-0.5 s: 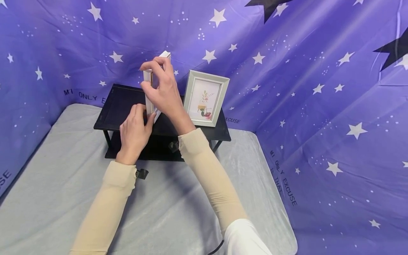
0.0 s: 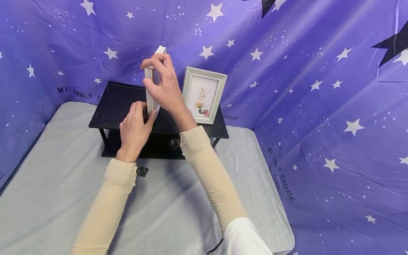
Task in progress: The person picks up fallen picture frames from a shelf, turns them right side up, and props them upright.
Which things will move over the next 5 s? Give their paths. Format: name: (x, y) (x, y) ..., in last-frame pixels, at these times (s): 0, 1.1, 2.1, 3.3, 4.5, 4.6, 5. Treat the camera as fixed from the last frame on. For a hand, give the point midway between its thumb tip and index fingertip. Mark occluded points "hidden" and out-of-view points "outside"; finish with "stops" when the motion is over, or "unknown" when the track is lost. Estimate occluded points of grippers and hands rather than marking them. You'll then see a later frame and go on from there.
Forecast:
white picture frame with pink flower print: (154, 84) (155, 85) (151, 83) (141, 83) stops
left hand: (154, 109) (146, 108) (131, 105) (120, 99) (117, 97) (120, 98) (134, 98)
right hand: (145, 72) (145, 73) (140, 71) (124, 70) (148, 58) (153, 61) (152, 69)

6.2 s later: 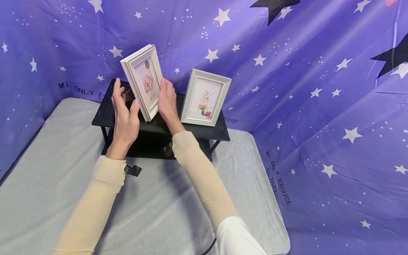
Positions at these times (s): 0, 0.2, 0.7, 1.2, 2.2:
left hand: (130, 89) (132, 89) (124, 85) (121, 79) (117, 76)
right hand: (165, 78) (166, 80) (167, 84) (166, 87) (163, 97)

